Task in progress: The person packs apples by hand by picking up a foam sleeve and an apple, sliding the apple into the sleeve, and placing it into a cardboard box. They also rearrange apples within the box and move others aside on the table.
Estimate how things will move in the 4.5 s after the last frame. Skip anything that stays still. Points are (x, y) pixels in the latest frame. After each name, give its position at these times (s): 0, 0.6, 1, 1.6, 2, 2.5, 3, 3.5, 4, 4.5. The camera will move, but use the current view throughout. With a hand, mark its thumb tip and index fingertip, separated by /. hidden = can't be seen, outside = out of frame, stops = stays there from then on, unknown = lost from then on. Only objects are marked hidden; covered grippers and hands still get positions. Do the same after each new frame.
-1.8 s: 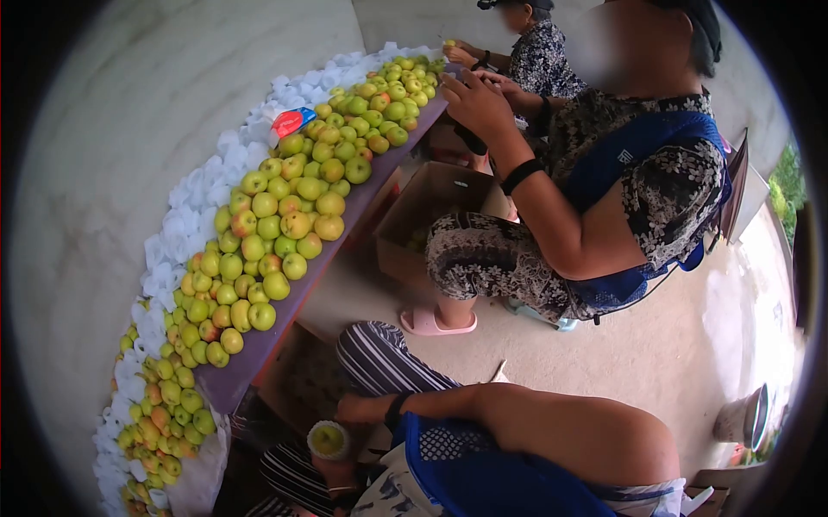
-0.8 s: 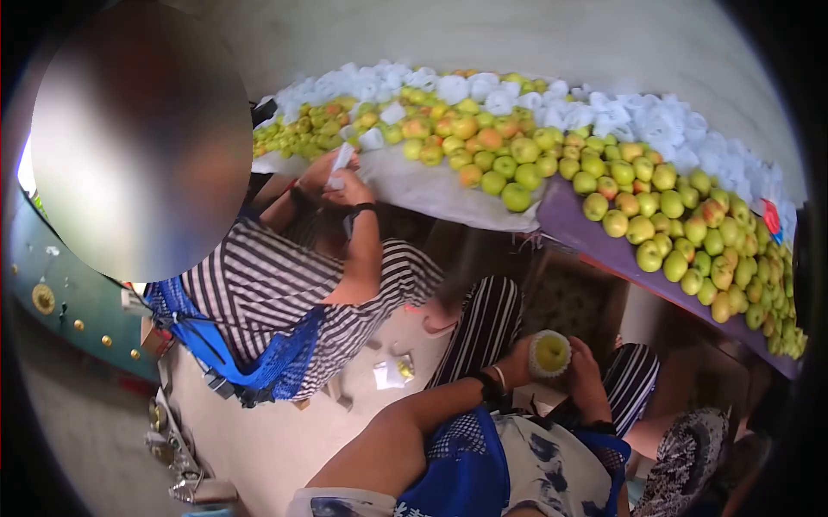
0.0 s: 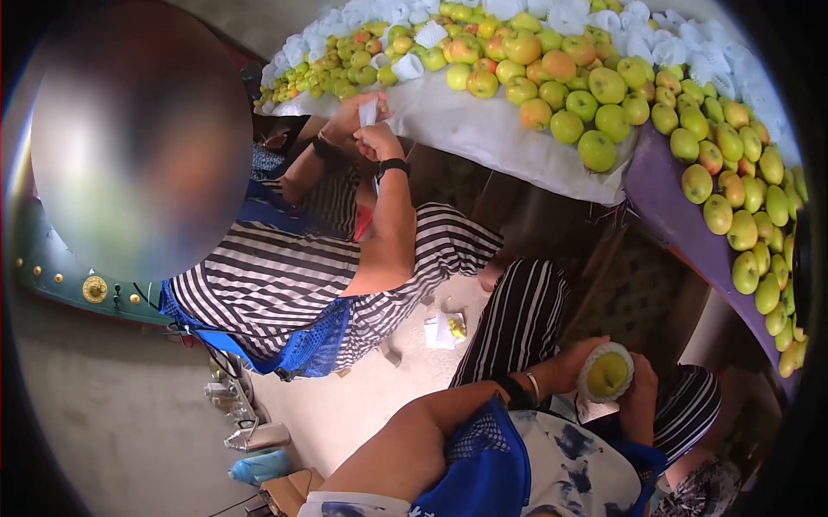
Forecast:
green apple in white foam sleeve: (607, 372) (611, 362) (603, 381) (663, 326) (650, 288) (602, 320) (580, 342) (579, 340) (588, 342) (588, 342)
left hand: (607, 337)/(621, 355) (602, 329)/(626, 343) (606, 343)/(621, 364) (584, 322)/(592, 339) (656, 370)/(648, 373) (628, 392)/(623, 385) (622, 399)/(619, 390) (628, 397)/(622, 386) (652, 368)/(645, 378) (679, 188)/(681, 225)
right hand: (633, 360)/(622, 356) (640, 368)/(635, 353) (589, 401)/(618, 355) (663, 321)/(669, 308) (642, 282)/(656, 271) (594, 325)/(608, 308) (576, 345)/(586, 331) (575, 348)/(591, 327) (605, 321)/(611, 322) (703, 333)/(707, 324)

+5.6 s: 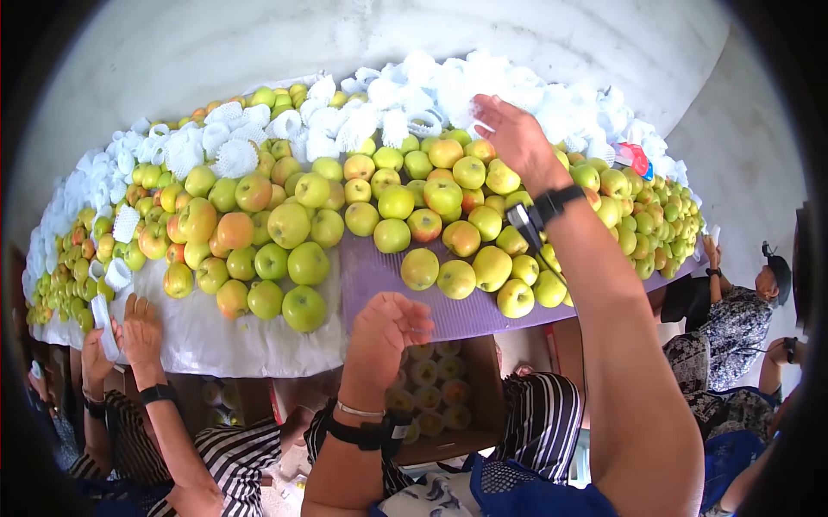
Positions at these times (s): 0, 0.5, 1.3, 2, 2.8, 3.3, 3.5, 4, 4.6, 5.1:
white foam net sleeve: (466, 110) (448, 305) (441, 286) (413, 317) (419, 347) (502, 386) (500, 389) (407, 332) (425, 323) (420, 318)
left hand: (383, 301)/(408, 301) (438, 302)/(445, 281) (421, 306)/(416, 309) (408, 296)/(419, 285) (445, 337)/(440, 325) (576, 435)/(540, 429) (571, 434)/(534, 434) (363, 323)/(380, 299) (375, 319)/(389, 295) (389, 323)/(393, 303)
right hand: (493, 101)/(478, 103) (461, 300)/(464, 291) (473, 299)/(482, 284) (460, 342)/(449, 320) (412, 364)/(408, 353) (436, 380)/(462, 381) (436, 381)/(463, 380) (434, 374)/(438, 327) (461, 323)/(459, 304) (456, 319)/(455, 302)

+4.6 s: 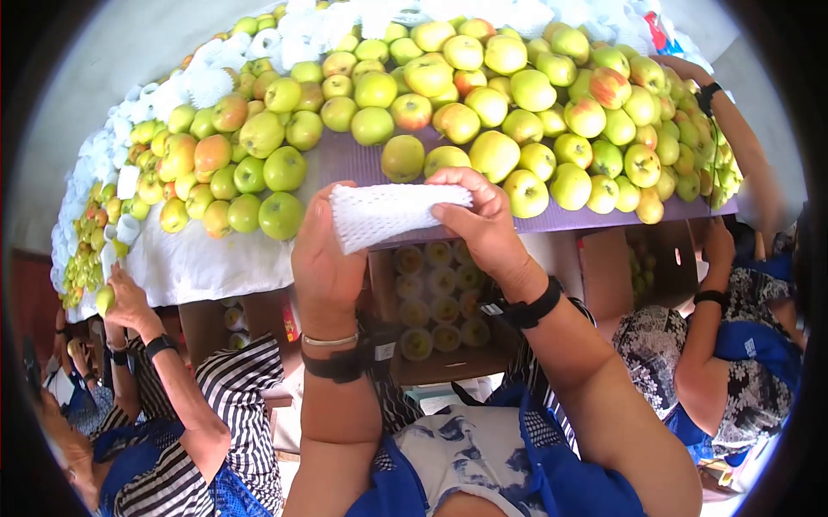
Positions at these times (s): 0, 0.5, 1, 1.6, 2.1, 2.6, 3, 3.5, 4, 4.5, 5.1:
white foam net sleeve: (396, 213) (393, 208) (341, 190) (361, 174) (340, 174) (352, 177) (342, 174) (345, 175) (328, 199) (378, 197) (377, 180)
yellow-green apple with red blush: (524, 194) (524, 194) (521, 190) (514, 187) (516, 161) (394, 216) (368, 228) (380, 231) (395, 234) (413, 203) (410, 195)
left hand: (318, 208)/(344, 182) (340, 212)/(351, 190) (295, 202)/(300, 183) (317, 187)/(321, 171) (306, 195)/(308, 179) (321, 206)/(331, 182) (307, 208)/(329, 185) (306, 200)/(307, 180) (324, 197)/(313, 206) (370, 194)/(365, 190) (388, 209)/(383, 204)
right hand: (433, 210)/(430, 186) (429, 206)/(428, 186) (532, 182)/(545, 172) (512, 202)/(531, 168) (560, 146)/(496, 148) (389, 238)/(398, 180) (387, 234)/(367, 200) (392, 244)/(365, 204) (416, 268)/(375, 197) (433, 221)/(398, 184) (405, 223)/(417, 168)

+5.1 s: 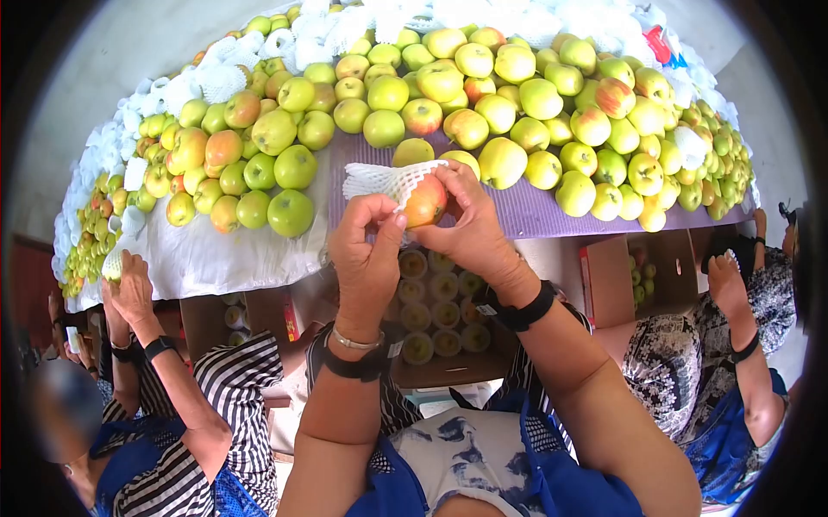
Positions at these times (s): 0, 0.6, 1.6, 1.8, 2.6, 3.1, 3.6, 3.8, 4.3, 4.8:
white foam net sleeve: (388, 185) (398, 181) (396, 161) (404, 160) (417, 165) (402, 168) (432, 185) (434, 187) (432, 198) (406, 182)
yellow-green apple with red blush: (420, 200) (409, 204) (391, 180) (392, 180) (406, 183) (386, 191) (415, 198) (418, 201) (425, 207) (401, 198)
left hand: (399, 215)/(394, 209) (412, 213)/(389, 184) (393, 214)/(381, 187) (375, 211)/(358, 182) (394, 210)/(385, 187) (387, 206)/(370, 168) (412, 210)/(399, 168) (408, 208)/(402, 170) (424, 212)/(406, 172) (390, 204)/(381, 171)
right hand: (414, 228)/(429, 173) (410, 229)/(423, 171) (422, 208)/(430, 195) (435, 207)/(445, 198) (447, 209)/(454, 196) (422, 227)/(428, 201) (470, 170)/(481, 159) (472, 173)/(475, 160) (454, 186)/(451, 165) (413, 223)/(404, 199)

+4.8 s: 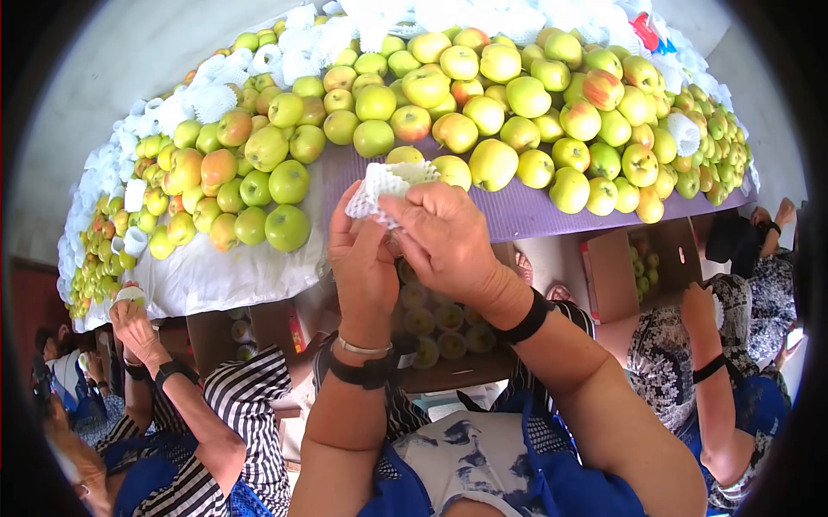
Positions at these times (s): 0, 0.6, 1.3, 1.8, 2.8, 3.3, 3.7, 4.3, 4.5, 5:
white foam net sleeve: (391, 194) (366, 210) (419, 218) (426, 210) (383, 204) (371, 205) (396, 208) (426, 209) (439, 207) (546, 353)
yellow-green apple with red blush: (387, 209) (366, 202) (426, 213) (426, 206) (382, 193) (371, 194) (399, 200) (432, 206) (444, 199) (556, 354)
left hand: (377, 216)/(368, 184) (324, 220)/(356, 183) (379, 226)/(403, 180) (381, 222)/(403, 183) (342, 208)/(367, 174) (335, 208)/(357, 177) (345, 207)/(382, 173) (384, 208)/(403, 188) (341, 214)/(373, 183) (288, 236)/(344, 205)
right hand: (400, 233)/(389, 211) (387, 256)/(389, 242) (438, 184)/(435, 175) (455, 164)/(447, 174) (427, 212)/(425, 197) (414, 232)/(416, 226) (430, 200)/(426, 182) (439, 215)/(429, 186) (466, 209)/(450, 180) (558, 369)/(552, 311)

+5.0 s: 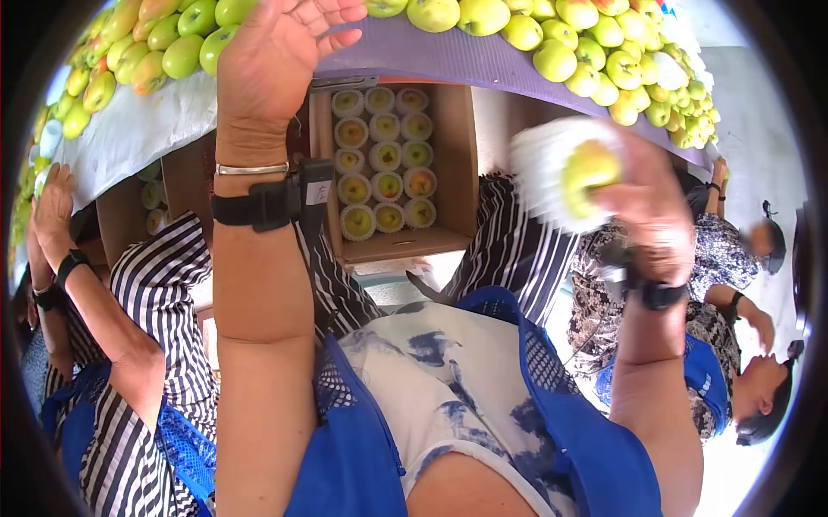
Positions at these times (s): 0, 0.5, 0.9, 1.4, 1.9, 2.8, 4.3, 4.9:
white foam net sleeve: (569, 174) (392, 197) (351, 184) (350, 188) (350, 183) (349, 184) (351, 192) (351, 184)
yellow-green apple with red blush: (582, 176) (392, 196) (351, 184) (350, 188) (350, 183) (349, 184) (351, 192) (351, 184)
left hand: outside (196, 12)/outside (205, 15)/outside (217, 13)/(302, 0) (215, 15)/(298, 3) (228, 17)/(307, 5) outside outside
right hand: (592, 188)/(572, 131) (395, 202)/(407, 189) (351, 186)/(363, 170) (348, 192)/(354, 177) (351, 198)/(360, 160) (352, 200)/(357, 163) (351, 195)/(355, 174) (362, 190)/(363, 179)

